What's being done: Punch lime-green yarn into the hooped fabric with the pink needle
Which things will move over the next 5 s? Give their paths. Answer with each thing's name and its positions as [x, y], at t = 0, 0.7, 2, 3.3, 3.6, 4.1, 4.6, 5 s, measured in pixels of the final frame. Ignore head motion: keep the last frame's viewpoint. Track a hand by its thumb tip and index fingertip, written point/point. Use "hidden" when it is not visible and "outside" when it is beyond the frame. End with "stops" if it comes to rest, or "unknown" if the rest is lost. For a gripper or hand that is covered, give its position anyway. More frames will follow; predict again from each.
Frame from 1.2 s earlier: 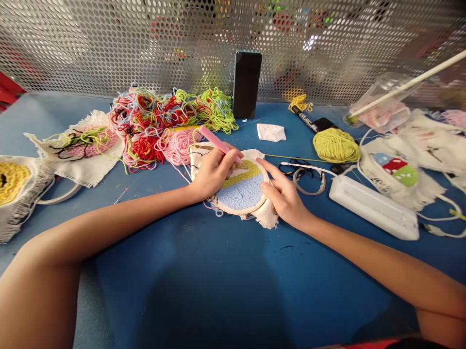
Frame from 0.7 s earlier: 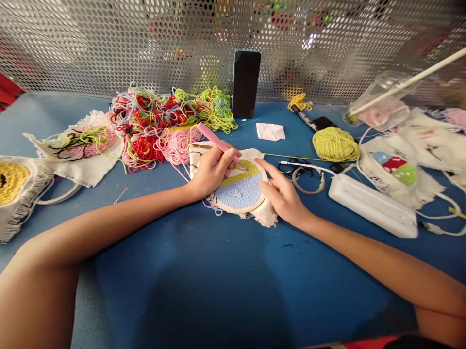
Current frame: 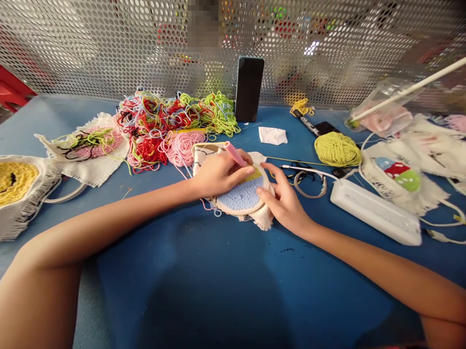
pink punch needle: [236, 156] [245, 134] [240, 152] [217, 139] [220, 145] stops
embroidery hoop with blue and green stitched fabric: [242, 189] [269, 165] [274, 196] [251, 193] stops
lime-green yarn strand: [286, 160] [205, 115] [257, 154] [257, 154] [257, 154] [255, 154] [255, 155] [247, 154]
left hand: [252, 169]/[252, 167] [206, 131]/[205, 125] [243, 175]/[235, 166] [228, 144]/[229, 147] [231, 149]/[230, 152] [229, 151]/[228, 154] [228, 149]/[227, 150] [226, 149]/[225, 149]
right hand: [260, 186]/[261, 164] [293, 149]/[281, 140] [277, 166]/[263, 164] [265, 176]/[256, 168] [270, 152]/[261, 135] [202, 137]/[198, 142] [195, 124]/[199, 133] [201, 97]/[198, 111]

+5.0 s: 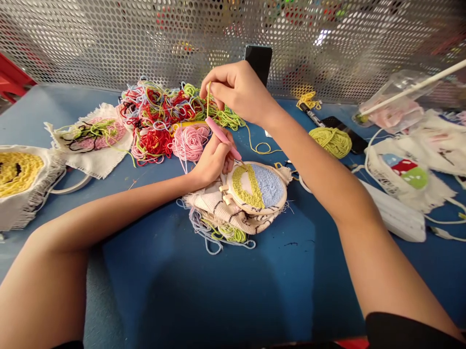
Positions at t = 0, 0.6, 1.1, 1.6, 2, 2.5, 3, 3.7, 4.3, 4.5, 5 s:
pink punch needle: [223, 138] [223, 138] [224, 140] [228, 142] [232, 140] [227, 141] [225, 137] [208, 147] [207, 149] [208, 149] [226, 165]
embroidery hoop with blue and green stitched fabric: [257, 188] [257, 188] [257, 188] [258, 188] [257, 181] [259, 175] [255, 175] [257, 179] stops
lime-green yarn strand: [255, 147] [257, 148] [283, 152] stops
left hand: [232, 142]/[231, 142] [232, 142]/[230, 143] [234, 147]/[231, 147] [237, 150]/[237, 152] [240, 152]/[242, 152] [236, 149]/[238, 148] [242, 147]/[236, 151] [224, 148]/[218, 154] [222, 148]/[218, 155] [224, 149]/[220, 157] [244, 178]/[241, 180]
right hand: [208, 87]/[205, 101] [215, 93]/[215, 106] [248, 104]/[233, 99] [268, 168]/[271, 172] [268, 156]/[264, 154] [284, 153]/[274, 153] [277, 158]/[265, 148] [270, 160]/[258, 154] stops

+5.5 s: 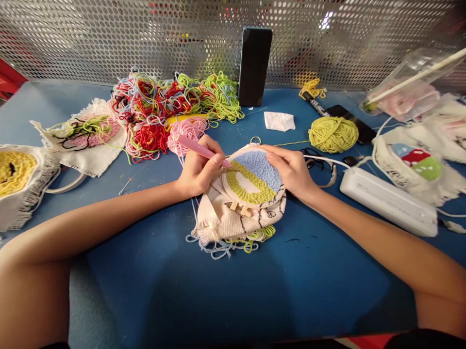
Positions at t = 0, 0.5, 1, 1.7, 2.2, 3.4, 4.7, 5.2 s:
pink punch needle: [202, 151] [199, 149] [201, 151] [227, 169] [202, 142] [228, 169] [213, 148] [210, 145]
left hand: [221, 158]/[224, 161] [219, 155]/[217, 158] [220, 157]/[220, 160] [243, 180]/[243, 180] [223, 153]/[224, 158] [244, 181]/[244, 181] [237, 163]/[237, 167] [230, 155]/[235, 165]

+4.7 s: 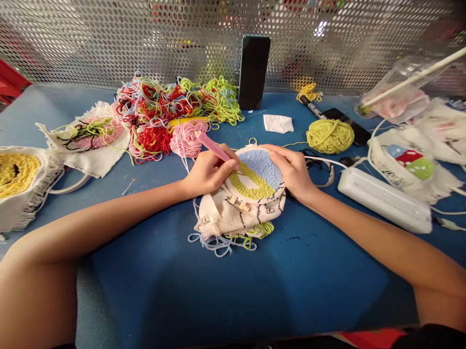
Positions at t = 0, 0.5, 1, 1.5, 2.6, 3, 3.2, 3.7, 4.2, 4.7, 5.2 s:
pink punch needle: [216, 148] [213, 146] [216, 149] [218, 147] [222, 157] [214, 150] [220, 156] [215, 149] [219, 156] [235, 178] [219, 149]
left hand: [239, 163]/[239, 167] [232, 155]/[236, 165] [239, 163]/[240, 169] [239, 159]/[241, 169] [243, 171]/[246, 174] [237, 164]/[240, 170] [242, 172]/[244, 174] [239, 163]/[242, 169] [243, 171]/[246, 175] [250, 188]/[255, 187] [242, 163]/[240, 169]

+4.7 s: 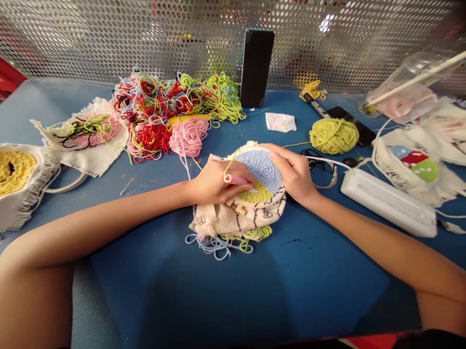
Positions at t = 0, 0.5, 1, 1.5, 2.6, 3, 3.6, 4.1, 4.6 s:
pink punch needle: [236, 179] [219, 149] [230, 167] [219, 147] [242, 181] [230, 160] [210, 143] [219, 147] [216, 146]
embroidery hoop with blue and green stitched fabric: [255, 177] [253, 176] [255, 176] [255, 176] [257, 176] [246, 160] stops
left hand: [251, 190]/[256, 188] [244, 164]/[241, 170] [251, 184]/[251, 185] [244, 161]/[243, 170] [256, 193]/[259, 191] [247, 166]/[249, 166] [228, 143]/[228, 152] [237, 153]/[238, 160] [232, 149]/[236, 156]
right hand: [273, 155]/[258, 146] [270, 153]/[257, 149] [272, 154]/[258, 148] [271, 154]/[258, 149] [284, 154]/[269, 143] [260, 164]/[261, 143] [262, 159]/[257, 141] [264, 159]/[260, 137] [263, 159]/[259, 137]

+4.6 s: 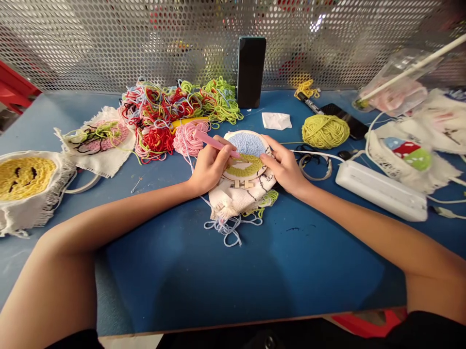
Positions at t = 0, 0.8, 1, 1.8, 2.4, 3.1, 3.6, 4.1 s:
pink punch needle: [216, 144] [228, 151] [215, 143] [233, 157] [217, 138] [213, 134] [223, 128] [246, 115]
embroidery hoop with blue and green stitched fabric: [244, 156] [244, 157] [244, 157] [241, 148] [239, 140] [244, 142] [254, 147] [265, 128]
lime-green yarn strand: [290, 143] [290, 143] [290, 143] [290, 143] hidden hidden hidden [213, 119]
left hand: [231, 146]/[234, 153] [246, 159]/[248, 163] [234, 148]/[238, 156] [249, 164]/[252, 166] [237, 141]/[242, 140] [236, 131]/[247, 126] [247, 133]/[253, 128] [229, 140]/[229, 145]

